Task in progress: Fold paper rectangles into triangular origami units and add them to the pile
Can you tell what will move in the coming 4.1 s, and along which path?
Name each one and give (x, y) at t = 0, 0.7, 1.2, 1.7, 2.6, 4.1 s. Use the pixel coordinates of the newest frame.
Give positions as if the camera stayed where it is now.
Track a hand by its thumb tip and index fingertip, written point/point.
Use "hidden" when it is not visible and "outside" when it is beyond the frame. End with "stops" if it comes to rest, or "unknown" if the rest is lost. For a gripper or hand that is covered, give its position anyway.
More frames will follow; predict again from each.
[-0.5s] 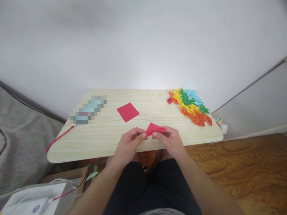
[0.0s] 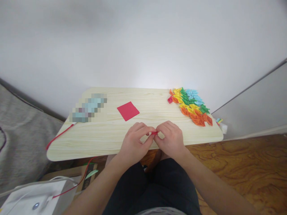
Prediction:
left hand: (152, 135)/(157, 132) (149, 142)/(151, 140) (148, 140)/(147, 141) (148, 139)/(146, 140) (151, 137)/(149, 139) (146, 139)/(148, 135)
right hand: (157, 133)/(156, 135) (157, 140)/(154, 139) (158, 138)/(158, 138) (157, 135)/(160, 138) (157, 136)/(159, 138) (155, 147)/(154, 140)

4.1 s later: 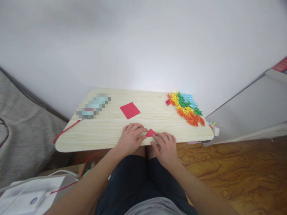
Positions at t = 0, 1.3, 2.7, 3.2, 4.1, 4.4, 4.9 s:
folded red origami paper: (151, 133) (157, 136) (168, 160) (167, 158) (171, 167) (168, 157) (166, 160)
left hand: (146, 135)/(148, 132) (149, 141)/(150, 139) (160, 149)/(157, 160) (158, 154)/(155, 161) (163, 158)/(158, 167) (159, 157)/(158, 155) (163, 164)/(157, 156)
right hand: (154, 142)/(153, 137) (164, 137)/(161, 138) (180, 164)/(170, 162) (177, 162)/(169, 155) (188, 177)/(174, 167) (184, 165)/(175, 158) (184, 169)/(177, 167)

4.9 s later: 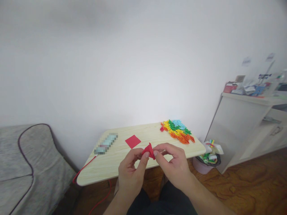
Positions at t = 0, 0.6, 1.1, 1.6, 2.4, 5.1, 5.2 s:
folded red origami paper: (149, 151) (150, 152) (151, 154) (153, 154) (152, 155) (143, 103) (144, 103)
left hand: (148, 155)/(147, 153) (148, 160)/(149, 154) (147, 161)/(151, 154) (147, 162)/(150, 155) (147, 162)/(149, 155) (143, 112)/(145, 109) (144, 107)/(148, 110)
right hand: (156, 152)/(152, 152) (157, 152)/(154, 150) (157, 154)/(154, 152) (158, 155)/(156, 156) (157, 155)/(156, 156) (144, 105)/(145, 108) (144, 105)/(145, 108)

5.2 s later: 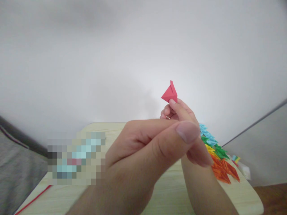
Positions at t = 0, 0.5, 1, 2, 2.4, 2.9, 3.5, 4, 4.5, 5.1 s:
folded red origami paper: (170, 94) (172, 94) (169, 98) (175, 105) (174, 105) (171, 108) (172, 112) (180, 111) (171, 127) (169, 123)
right hand: (170, 100)/(171, 108) (174, 101)/(175, 112) (169, 104)/(166, 109) (176, 115)/(168, 113) (175, 115)/(170, 108) (170, 119)/(175, 96) (171, 114)/(171, 117) (181, 111)/(180, 115) (171, 119)/(169, 116) (170, 114)/(167, 115)

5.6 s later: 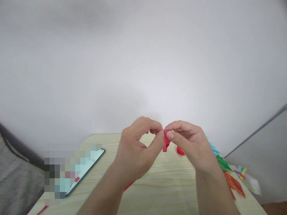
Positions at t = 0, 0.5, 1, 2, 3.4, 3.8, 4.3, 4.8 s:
folded red origami paper: (166, 140) (170, 137) (169, 129) (167, 136) (167, 134) (168, 136) (163, 132) (156, 127)
left hand: (161, 133)/(163, 138) (164, 131)/(167, 132) (162, 130)/(163, 128) (160, 133)/(162, 137) (163, 137)/(166, 138) (162, 136)/(161, 139) (158, 130)/(156, 137) (152, 125)/(146, 131)
right hand: (167, 134)/(165, 134) (171, 129)/(171, 132) (175, 128)/(176, 127) (170, 132)/(168, 134) (174, 132)/(175, 131) (172, 132)/(172, 131) (161, 139)/(161, 140) (169, 134)/(167, 135)

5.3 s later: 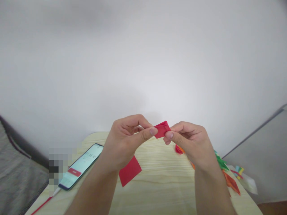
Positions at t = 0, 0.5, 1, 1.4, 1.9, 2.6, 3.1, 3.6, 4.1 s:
folded red origami paper: (162, 129) (156, 143) (160, 188) (159, 198) (159, 199) (159, 208) stops
left hand: (157, 130)/(153, 136) (149, 142)/(150, 137) (154, 195)/(155, 186) (154, 203)/(157, 196) (156, 206)/(160, 200) (156, 213)/(159, 213) (155, 208)/(155, 210) (156, 205)/(154, 207) (154, 208)/(154, 210)
right hand: (166, 134)/(166, 137) (162, 146)/(158, 145) (166, 196)/(166, 186) (164, 201)/(162, 194) (165, 206)/(160, 200) (166, 213)/(163, 212) (166, 208)/(164, 206) (164, 200)/(165, 205) (161, 207)/(160, 209)

